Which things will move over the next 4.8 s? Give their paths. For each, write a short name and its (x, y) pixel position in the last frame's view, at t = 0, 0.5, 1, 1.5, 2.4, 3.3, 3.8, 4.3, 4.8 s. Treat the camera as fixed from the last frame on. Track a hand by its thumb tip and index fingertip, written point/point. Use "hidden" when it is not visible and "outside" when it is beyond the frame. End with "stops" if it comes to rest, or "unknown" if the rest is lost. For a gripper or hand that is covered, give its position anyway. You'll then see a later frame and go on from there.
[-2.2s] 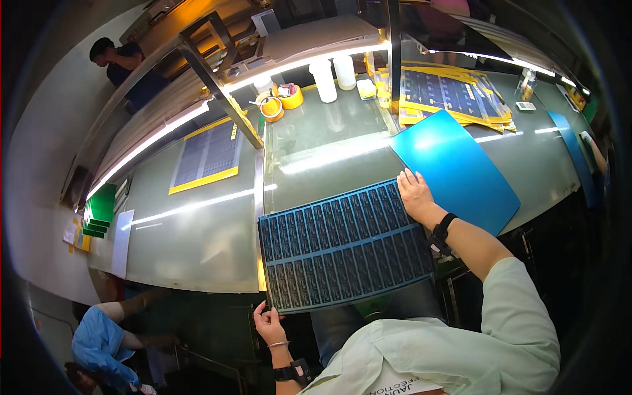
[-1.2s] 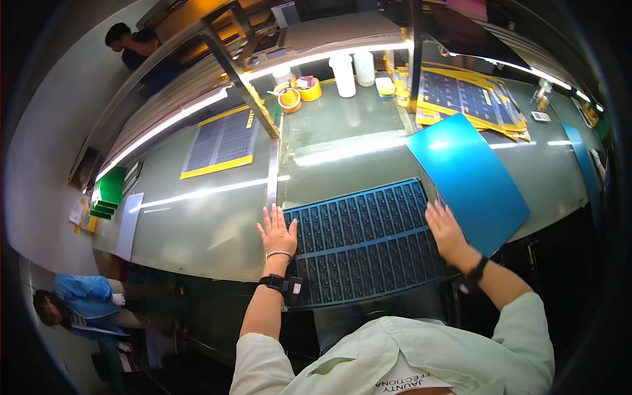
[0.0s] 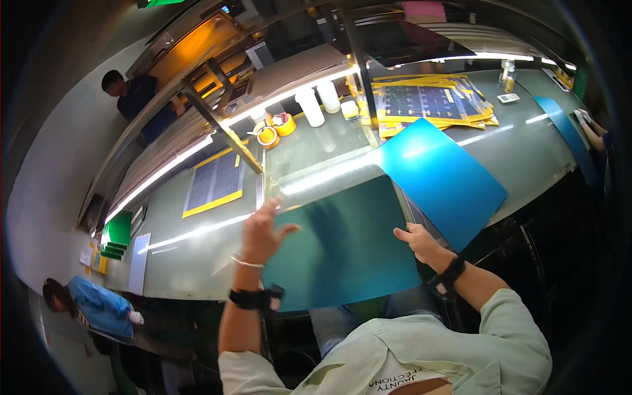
blue coated plate: (442, 181) (440, 179) (460, 157) (288, 259) (246, 307) outside outside outside outside
clear film with black grid pattern: hidden hidden hidden (280, 267) (218, 308) (268, 345) (282, 340) (278, 348) (277, 348)
right hand: (396, 231)/(392, 232) (466, 235)/(463, 246) (497, 225)/(496, 212) (354, 255)/(340, 258) (256, 302)/(258, 302) (238, 306)/(232, 309) (242, 301)/(237, 301) (244, 309)/(242, 309) (247, 311)/(246, 311)

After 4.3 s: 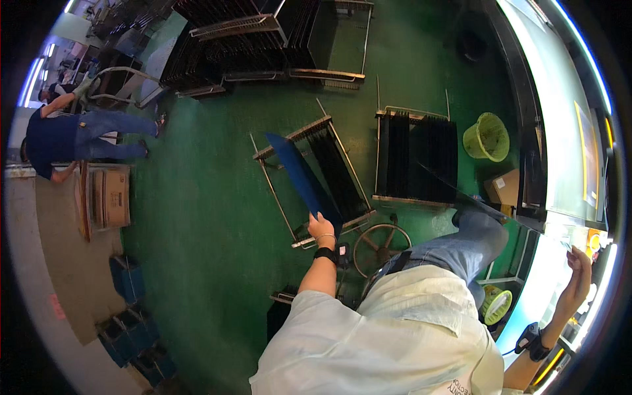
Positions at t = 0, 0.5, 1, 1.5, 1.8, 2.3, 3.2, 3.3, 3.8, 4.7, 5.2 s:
blue coated plate: (302, 181) (310, 167) (335, 160) hidden hidden hidden hidden hidden hidden hidden hidden
clear film with black grid pattern: (504, 215) (503, 213) (530, 239) (540, 300) (521, 298) (525, 300) (525, 301) (527, 301) (524, 297) (519, 301) (519, 301)
left hand: (320, 211)/(312, 209) (327, 206)/(320, 201) (369, 180)/(363, 197) (515, 242)/(515, 240) (525, 224)/(523, 222) (529, 223)/(529, 218) (534, 229)/(535, 224) (534, 230)/(535, 225) (524, 229)/(529, 218) (529, 241)/(545, 233) (548, 250)/(560, 235)

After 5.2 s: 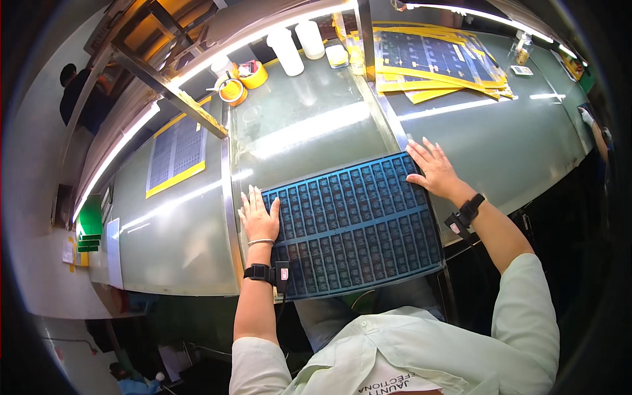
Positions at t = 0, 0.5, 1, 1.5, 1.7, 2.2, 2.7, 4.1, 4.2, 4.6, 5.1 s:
blue coated plate: (351, 225) (351, 225) (341, 227) (346, 228) (364, 214) hidden outside hidden hidden hidden hidden
clear film with black grid pattern: (351, 225) (351, 225) (341, 227) (346, 229) (364, 214) hidden outside hidden hidden hidden hidden
blue coated plate: hidden hidden hidden hidden hidden hidden hidden (520, 102) (530, 143) (467, 224) (470, 227)
blue plate with black rectangle-patterned film: hidden hidden hidden hidden hidden hidden hidden (559, 178) (559, 190) (482, 153) (482, 159)
clear film with small black bottle shapes: hidden hidden hidden hidden hidden hidden hidden (520, 102) (530, 143) (467, 224) (470, 227)
left hand: (278, 202)/(254, 189) (276, 200)/(246, 191) (271, 216)/(242, 204) (266, 281)/(269, 281) (263, 275)/(268, 275) (371, 237)/(358, 191) unknown
right hand: (408, 178)/(410, 148) (430, 265)/(435, 222) (436, 251)/(434, 260) (432, 255)/(421, 250) (462, 260)/(454, 247) (541, 11)/outside outside (560, 222)/(561, 205) (557, 239)/(559, 218) (491, 256)/(491, 243) (491, 281)/(481, 266)

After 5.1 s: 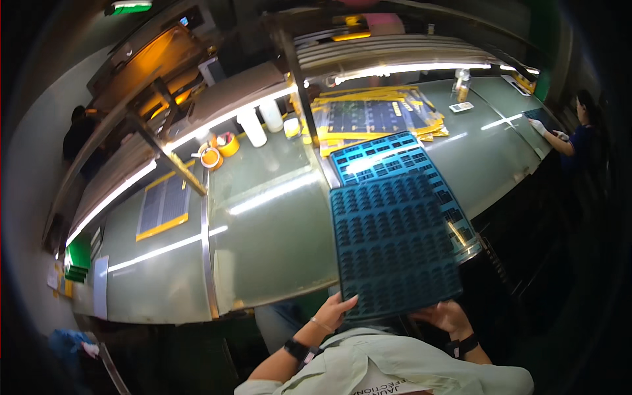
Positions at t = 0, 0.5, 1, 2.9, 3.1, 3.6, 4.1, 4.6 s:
blue coated plate: (393, 247) (412, 220) (431, 189) (400, 220) stops
blue plate with black rectangle-patterned film: (403, 193) (388, 179) stops
clear film with small black bottle shapes: (393, 247) (415, 218) (433, 187) (399, 215) stops
blue coated plate: hidden hidden hidden (191, 375) (219, 329) (275, 280) (280, 265) (282, 261)
left hand: (356, 296)/(361, 289) (283, 335)/(289, 333) outside outside (234, 355)/(244, 362) (288, 315)/(298, 321) (288, 301)/(299, 301) (288, 296)/(303, 299)
right hand: (437, 295)/(427, 285) (457, 243)/(457, 256) (470, 212)/(471, 221) (408, 295)/(405, 299) (401, 297)/(399, 301) (419, 278)/(416, 283) (378, 278)/(383, 250) (391, 288)/(389, 267)

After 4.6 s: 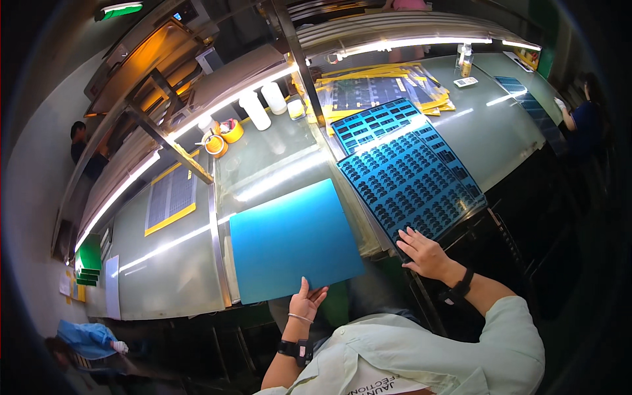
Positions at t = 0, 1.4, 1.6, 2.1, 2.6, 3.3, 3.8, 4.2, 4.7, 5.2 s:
clear film with small black bottle shapes: (410, 193) (415, 195) (417, 179) (373, 143) (307, 242) (290, 242) stops
left hand: (302, 278)/(317, 280) (393, 237)/(385, 212) (390, 233)/(381, 215) (407, 236)/(398, 214) (263, 273)/(272, 272) (244, 295)/(241, 290) (243, 298)/(242, 296) stops
right hand: (406, 264)/(403, 242) (423, 257)/(426, 252) (452, 200)/(455, 201) (476, 187)/(470, 180) (387, 256)/(385, 247) (368, 268)/(375, 268) (365, 270)/(372, 269) (368, 267)/(372, 265) (368, 269)/(375, 268) (374, 268)/(380, 268)

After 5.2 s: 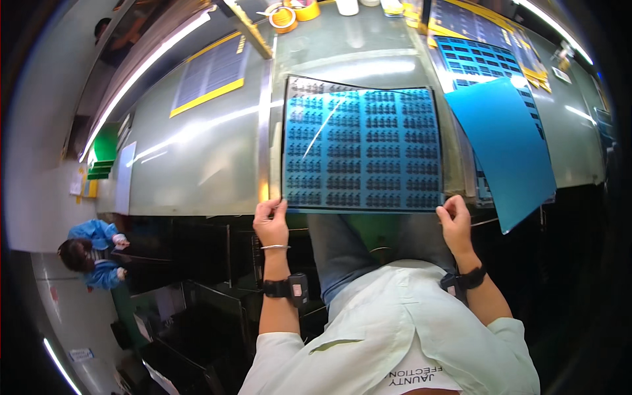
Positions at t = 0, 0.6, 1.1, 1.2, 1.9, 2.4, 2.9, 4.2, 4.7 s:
blue coated plate: (506, 148) (506, 148) (506, 148) (506, 148) (506, 148) (506, 148) (506, 148) (473, 147) (470, 153)
blue coated plate: (363, 151) (363, 151) (363, 151) (363, 151) (363, 151) (363, 151) (386, 154) (362, 145) (362, 145)
clear film with small black bottle shapes: hidden hidden hidden hidden hidden hidden hidden (480, 148) (496, 143)
left hand: (285, 202)/(281, 199) (284, 206)/(272, 201) (288, 225)/(273, 216) (286, 223)/(267, 208) (304, 127)/(287, 112) (318, 168)/(300, 148) (326, 204)/(302, 169) (440, 149)/(466, 158) (439, 156)/(458, 163)
right hand: (440, 208)/(447, 210) (439, 206)/(444, 195) (423, 116)/(417, 98) (419, 112)/(415, 93) (429, 125)/(421, 105) (446, 188)/(431, 175) (461, 103)/(459, 106) (475, 233)/(483, 212) (497, 194)/(494, 195)

